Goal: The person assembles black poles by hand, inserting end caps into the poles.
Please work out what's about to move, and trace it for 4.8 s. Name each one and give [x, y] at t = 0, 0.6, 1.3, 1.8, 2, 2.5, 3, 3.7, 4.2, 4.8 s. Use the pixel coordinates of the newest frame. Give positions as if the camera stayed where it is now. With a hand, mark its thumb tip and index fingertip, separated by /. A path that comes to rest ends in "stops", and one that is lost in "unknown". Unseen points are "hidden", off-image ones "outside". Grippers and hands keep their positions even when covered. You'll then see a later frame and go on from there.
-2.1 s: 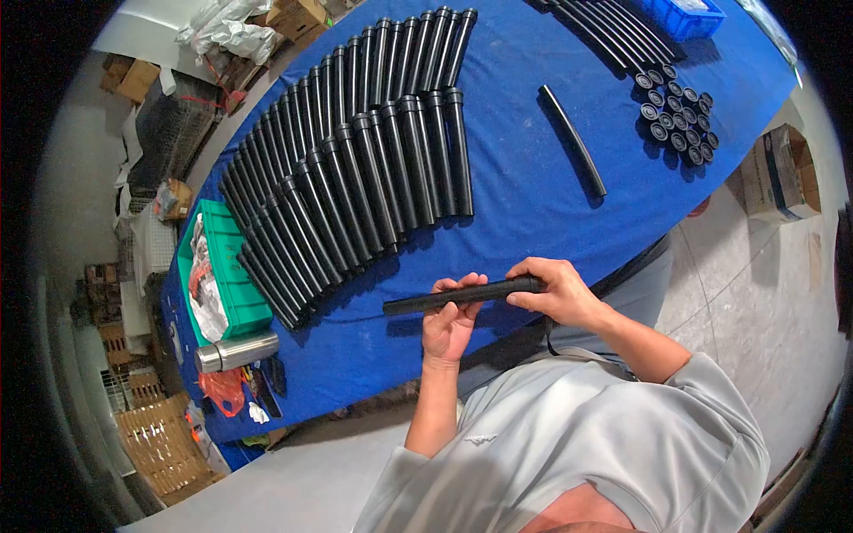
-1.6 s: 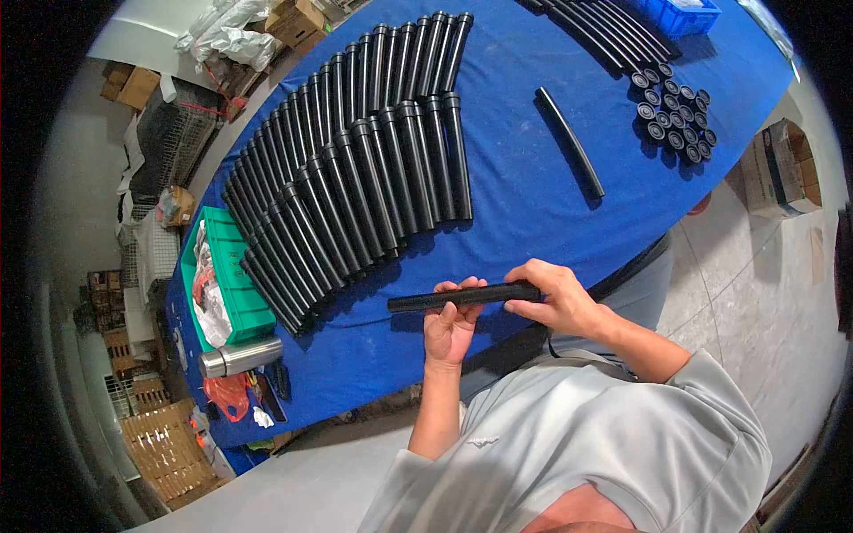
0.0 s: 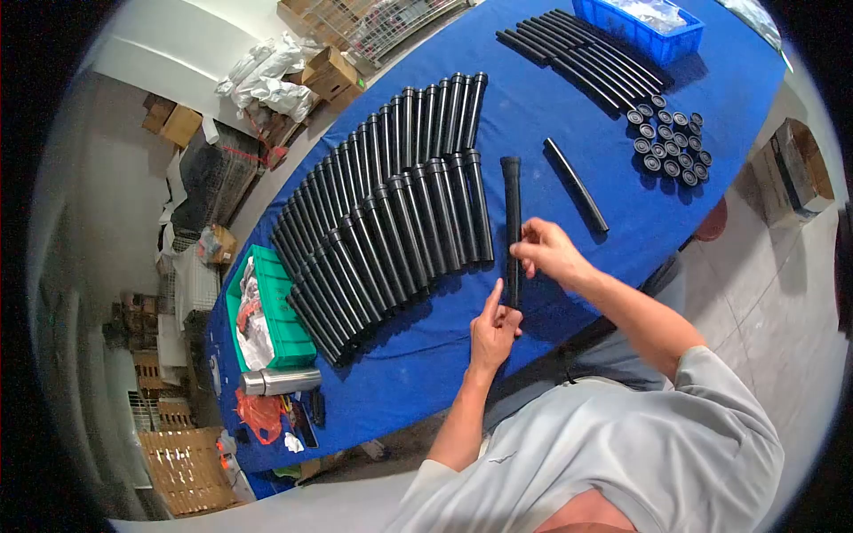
black pole with end cap: [513, 233] [495, 203] stops
black pole: [577, 184] [577, 184] [577, 184] [577, 184] [577, 184] [577, 184] [573, 183] [511, 330] [507, 350] [499, 351]
round black end cap: [634, 117] [634, 117] [634, 117] [605, 174] [590, 201] [542, 274] stops
left hand: [520, 310]/[507, 290] [514, 319]/[509, 306] [508, 319]/[508, 309] [509, 318]/[508, 309] [511, 317]/[510, 309] [509, 318]/[508, 310] [510, 318]/[507, 310] [511, 349]/[497, 330] [496, 370]/[492, 348] [489, 372]/[484, 348]
right hand: [513, 249]/[518, 244] [490, 212]/[506, 215] [555, 185]/[566, 179] [635, 120]/[638, 114] [635, 117]/[636, 109] [548, 284]/[543, 259] [587, 229]/[601, 209] [550, 336]/[544, 322] [523, 365]/[504, 338] [519, 358]/[509, 338]

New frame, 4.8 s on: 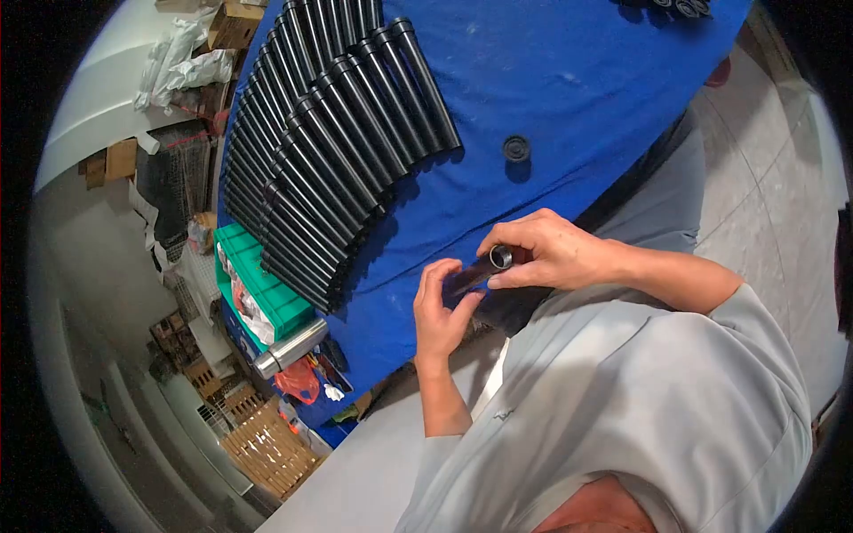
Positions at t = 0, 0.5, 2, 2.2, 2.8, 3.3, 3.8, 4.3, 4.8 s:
black pole: [473, 274] [464, 275] [445, 273] [446, 272] [413, 278] [392, 291] [397, 288] [406, 262] [434, 251]
round black end cap: [516, 149] [516, 149] [516, 149] [516, 149] [505, 210] [502, 235] [502, 234] [506, 211] [504, 209]
left hand: [476, 291]/[461, 263] [468, 290]/[455, 258] [473, 304]/[489, 278] [446, 269]/[460, 239] [425, 272]/[428, 251] [448, 267]/[431, 251] [451, 262]/[440, 246] [433, 262]/[431, 223] [424, 266]/[419, 247]
right hand: [501, 281]/[482, 255] [489, 280]/[478, 245] [478, 273]/[486, 241] [489, 278]/[495, 241] [509, 237]/[490, 204] [501, 253]/[484, 224] [502, 251]/[486, 225] [488, 238]/[479, 211] [498, 238]/[487, 211]

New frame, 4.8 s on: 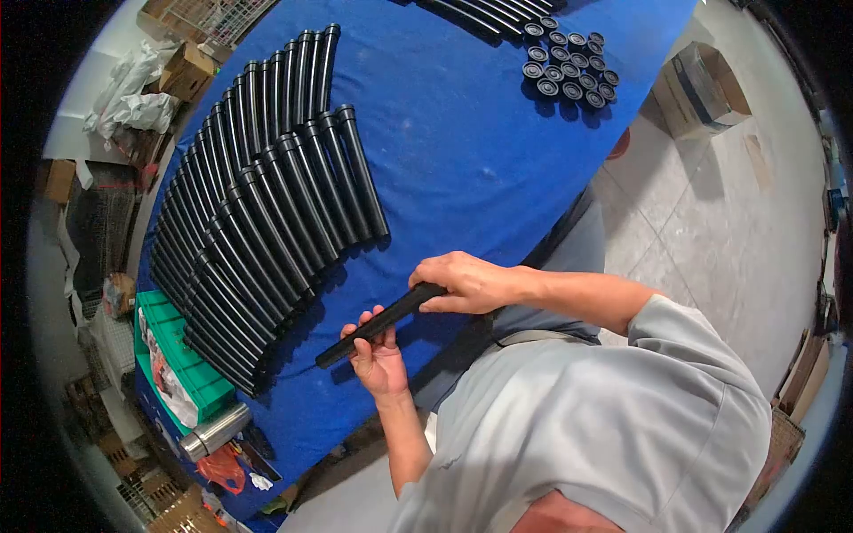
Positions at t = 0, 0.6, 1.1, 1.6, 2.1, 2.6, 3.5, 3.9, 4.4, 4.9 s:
right hand: [427, 314]/[416, 291] [424, 316]/[411, 294] [423, 309]/[416, 289] [423, 321]/[419, 301] [425, 315]/[420, 296] [418, 320]/[415, 302] [415, 324]/[408, 301] [417, 323]/[411, 299] [420, 323]/[413, 298] [420, 333]/[409, 299]

